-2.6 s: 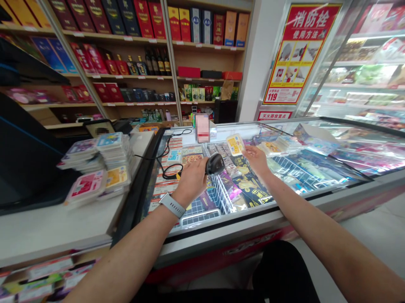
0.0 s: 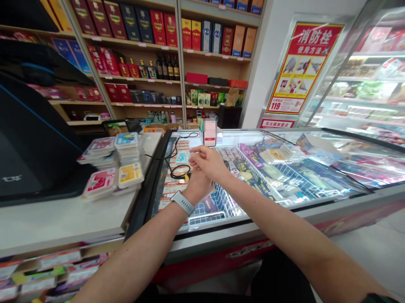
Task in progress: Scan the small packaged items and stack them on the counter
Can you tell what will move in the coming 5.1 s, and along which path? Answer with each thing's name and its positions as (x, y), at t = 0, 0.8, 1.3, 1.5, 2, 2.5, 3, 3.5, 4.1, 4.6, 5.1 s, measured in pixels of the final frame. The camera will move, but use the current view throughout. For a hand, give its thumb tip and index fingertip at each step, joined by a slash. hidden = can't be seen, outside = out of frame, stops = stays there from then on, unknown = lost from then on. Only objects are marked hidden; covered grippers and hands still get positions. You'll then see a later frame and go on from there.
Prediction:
black handheld barcode scanner: hidden (222, 170) (220, 170) (219, 169) (220, 169) (221, 168) (219, 167) (219, 167) (216, 165) (212, 165) (210, 165)
small plastic pack with yellow label: hidden hidden hidden hidden (259, 158) (251, 159) (253, 159) (253, 159) (250, 159) (251, 160) (237, 146)
bunch of packs with blue and red labels: (286, 153) (286, 153) (286, 153) (282, 153) (273, 152) (263, 153) (266, 152) stops
right hand: (189, 155)/(189, 153) (287, 155)/(287, 156) (311, 149)/(306, 154) unknown

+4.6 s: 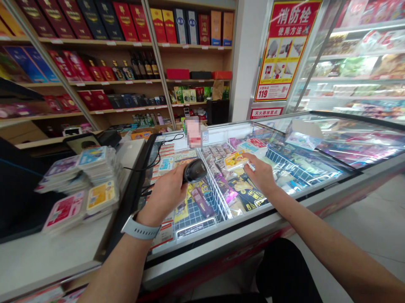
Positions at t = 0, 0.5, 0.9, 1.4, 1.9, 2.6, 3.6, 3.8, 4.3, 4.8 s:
small plastic pack with yellow label: (235, 160) (218, 146) (222, 157) (215, 157) (215, 155) (216, 155) (214, 153) stops
right hand: (247, 164)/(242, 155) (225, 147)/(226, 146) (223, 151)/(222, 146) (220, 160)/(218, 145) (221, 162)/(217, 147) (226, 159)/(225, 154) (220, 158)/(222, 158) stops

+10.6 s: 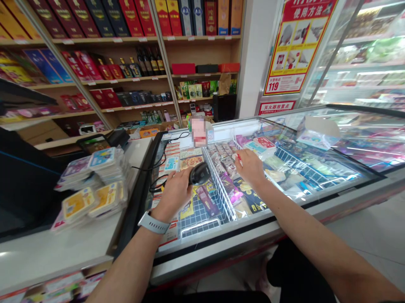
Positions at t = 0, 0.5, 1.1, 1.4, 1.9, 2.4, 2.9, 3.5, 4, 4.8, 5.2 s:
small plastic pack with red label: (239, 157) (240, 157) (239, 157) (238, 155) (235, 152) (235, 160) (231, 159) (229, 158) (226, 161) (227, 153) (225, 151)
right hand: (237, 157)/(235, 153) (240, 163)/(248, 161) (245, 165)/(246, 163) (243, 162)/(244, 160) (241, 158)/(241, 152) (241, 154)/(240, 145) (237, 159)/(233, 149) (236, 162)/(232, 149) (234, 161)/(234, 159) (236, 159)/(235, 158) (231, 158)/(234, 158)

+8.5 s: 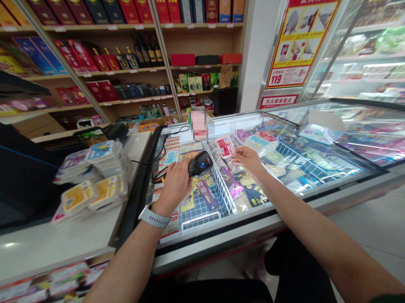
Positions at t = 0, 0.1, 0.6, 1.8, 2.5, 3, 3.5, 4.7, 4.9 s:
black handheld barcode scanner: (200, 162) (200, 162) (201, 164) (201, 164) (199, 169) (205, 166) (205, 167) (199, 170) (198, 171)
small plastic pack with red label: (225, 147) (225, 147) (225, 147) (228, 142) (192, 140) (143, 166) (101, 189) (97, 190) (97, 190)
right hand: (230, 154)/(233, 153) (230, 154)/(233, 153) (229, 154)/(233, 153) (232, 149)/(236, 149) (202, 148)/(206, 152) unknown

